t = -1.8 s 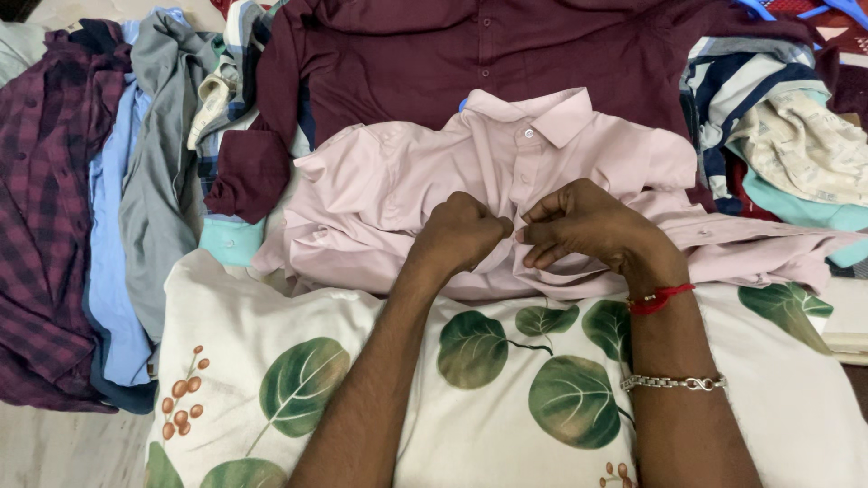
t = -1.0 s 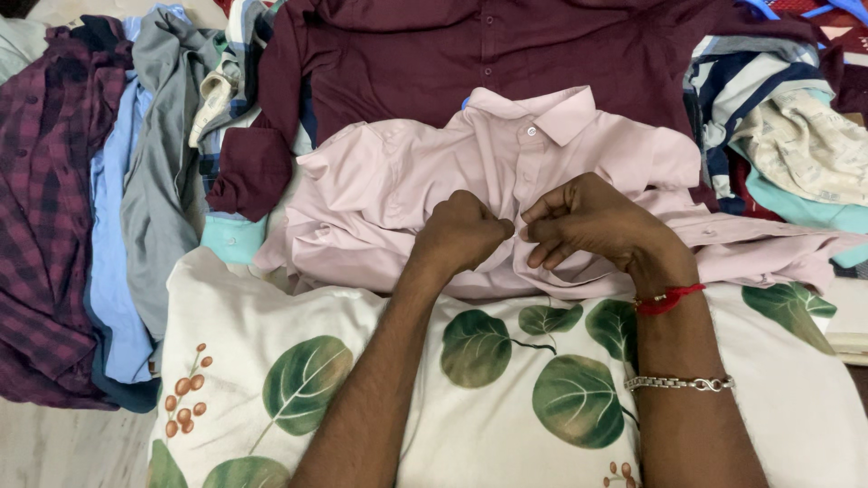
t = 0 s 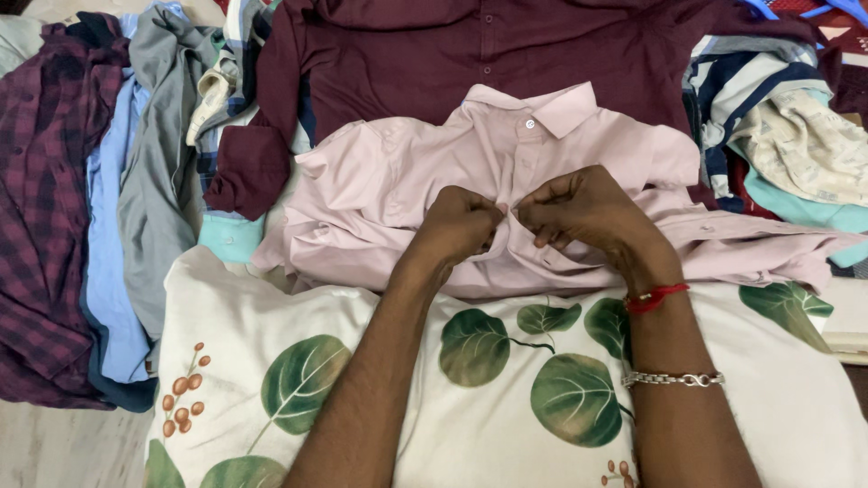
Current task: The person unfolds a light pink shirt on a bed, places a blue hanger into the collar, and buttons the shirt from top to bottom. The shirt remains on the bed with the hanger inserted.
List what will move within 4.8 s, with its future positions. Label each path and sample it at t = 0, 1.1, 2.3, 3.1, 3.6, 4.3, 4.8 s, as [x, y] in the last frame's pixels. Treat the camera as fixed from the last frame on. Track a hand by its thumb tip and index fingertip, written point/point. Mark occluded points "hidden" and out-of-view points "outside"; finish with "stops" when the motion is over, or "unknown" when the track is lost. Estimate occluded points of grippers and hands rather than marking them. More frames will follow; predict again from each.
light pink shirt: [509, 197] [509, 195] [509, 199] [515, 191] [516, 175] [504, 168] [512, 161]
blue plastic hanger: hidden hidden hidden [487, 93] [464, 54] [422, 49] [422, 49]
left hand: [504, 209]/[495, 234] [501, 195]/[500, 221] [500, 188]/[498, 217] [552, 263]/[517, 251] [480, 227]/[475, 197] [419, 202]/[397, 181] [388, 217]/[380, 202]
right hand: [524, 217]/[524, 215] [514, 228]/[519, 218] [521, 198]/[513, 202] [537, 157]/[545, 169] [578, 37]/[573, 41] [577, 106]/[592, 81] [678, 125]/[694, 105]

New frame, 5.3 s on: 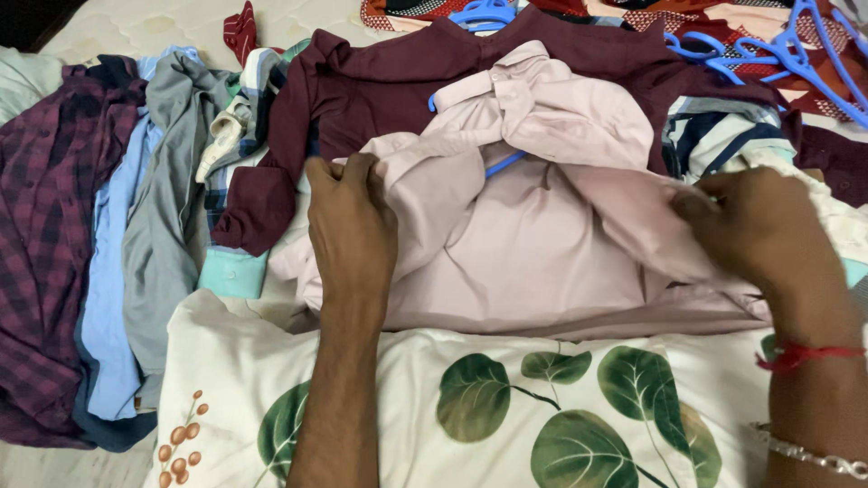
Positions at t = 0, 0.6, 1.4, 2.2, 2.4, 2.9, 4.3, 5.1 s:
light pink shirt: [515, 203] [508, 206] [512, 204] [514, 220] [517, 206] [511, 232] [506, 234] [514, 238]
left hand: [376, 168]/[370, 160] [388, 269]/[387, 233] [489, 284]/[475, 250] [550, 339]/[505, 353] [543, 249]/[525, 245] [475, 235]/[463, 202] [466, 210]/[461, 211] [497, 229]/[493, 229]
right hand: [677, 199]/[695, 195] [590, 302]/[598, 280] [546, 200]/[534, 223] [566, 196]/[563, 209] [551, 234]/[544, 238] [546, 244]/[549, 245] [521, 241]/[539, 209] [541, 220]/[542, 231]

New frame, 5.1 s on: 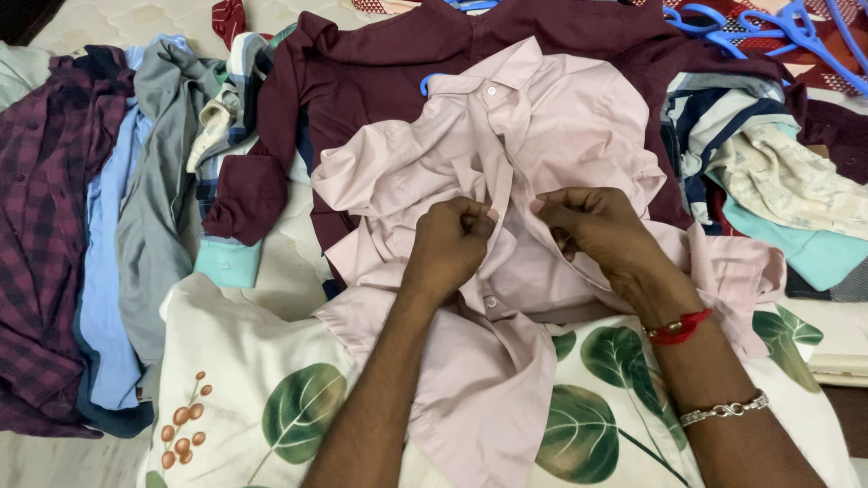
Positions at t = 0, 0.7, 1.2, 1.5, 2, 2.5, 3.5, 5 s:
right hand: [534, 208]/[535, 220] [524, 220]/[517, 221] [523, 221]/[517, 229] [524, 221]/[520, 227] [531, 223]/[534, 208] [526, 223]/[534, 207] [514, 232]/[516, 232] [514, 219]/[514, 242]

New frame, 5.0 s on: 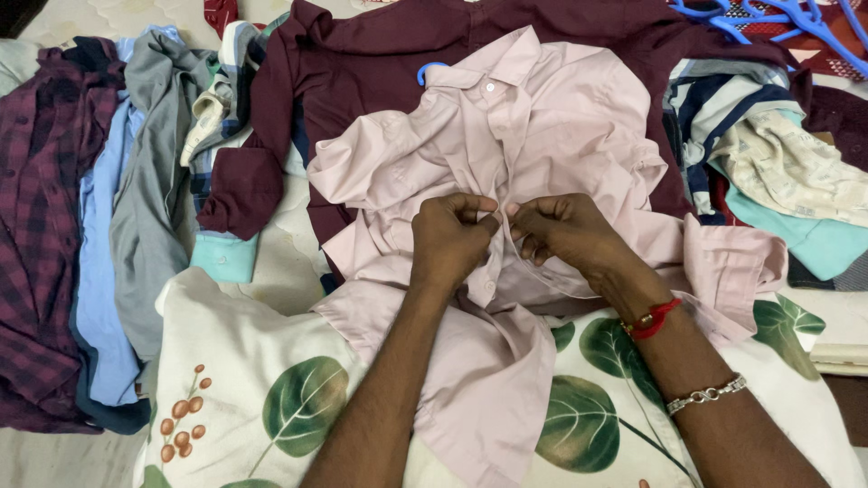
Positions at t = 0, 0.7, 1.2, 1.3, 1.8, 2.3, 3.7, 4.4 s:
right hand: [513, 212]/[513, 235] [517, 219]/[513, 235] [520, 214]/[516, 233] [521, 214]/[517, 232] [519, 222]/[515, 220] stops

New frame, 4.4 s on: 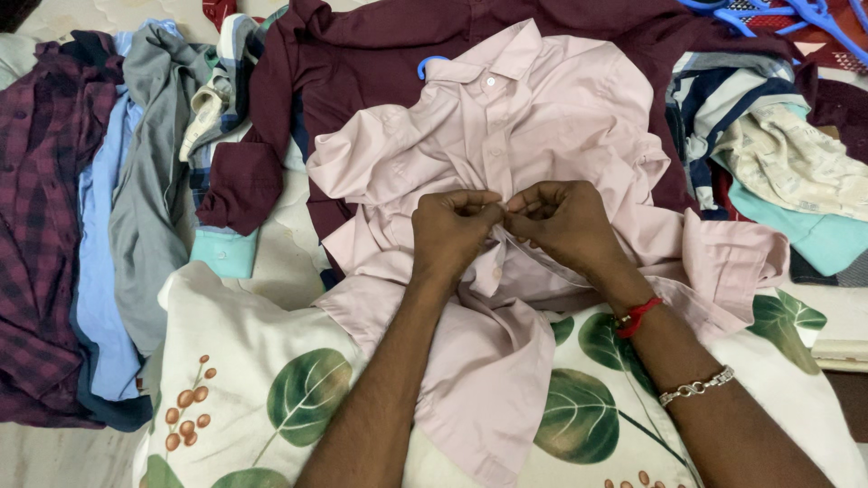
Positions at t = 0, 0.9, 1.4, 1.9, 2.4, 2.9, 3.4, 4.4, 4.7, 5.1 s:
light pink shirt: [502, 228] [502, 226] [504, 224] [504, 226] [504, 223] [504, 224] [508, 230] [510, 221] [511, 225] [519, 242]
left hand: [498, 207]/[496, 199] [500, 204]/[497, 188] [500, 198]/[489, 176] [503, 205]/[485, 181] [499, 199]/[469, 202] [504, 198]/[491, 179] [517, 206]/[509, 162] [496, 221]/[497, 198] [506, 209]/[503, 199] [525, 225]/[529, 201]
right hand: [507, 220]/[511, 211] [514, 218]/[513, 213] [515, 209]/[514, 205] [513, 215]/[517, 207] [515, 202]/[513, 204] [511, 204]/[513, 207] [528, 212]/[524, 173] [529, 184]/[531, 139] [555, 196]/[566, 167] [582, 229]/[571, 197]

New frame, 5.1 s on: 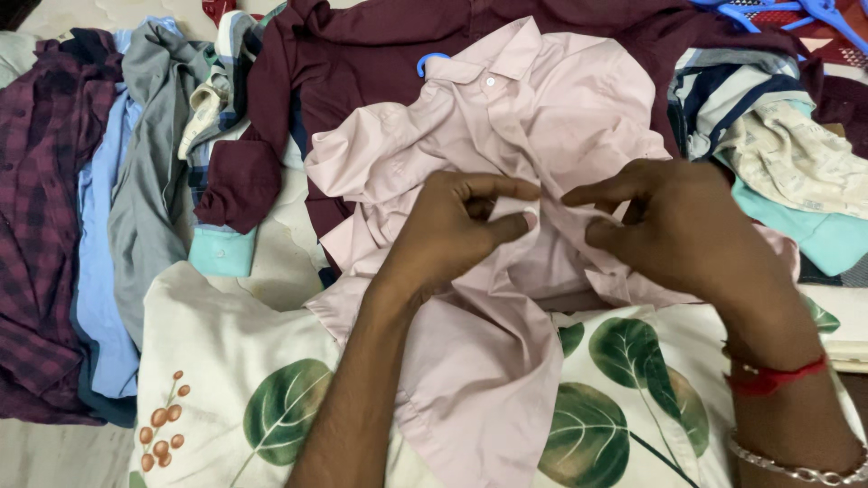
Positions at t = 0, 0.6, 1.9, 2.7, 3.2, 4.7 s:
left hand: [529, 227]/[534, 201] [514, 220]/[513, 203] [523, 221]/[525, 195] [519, 224]/[515, 201] [519, 215]/[513, 200] [516, 208]/[515, 198]
right hand: [589, 231]/[578, 197] [562, 213]/[570, 204] [542, 235]/[534, 193] [543, 228]/[543, 192] [552, 205]/[545, 182] [528, 207]/[538, 184]

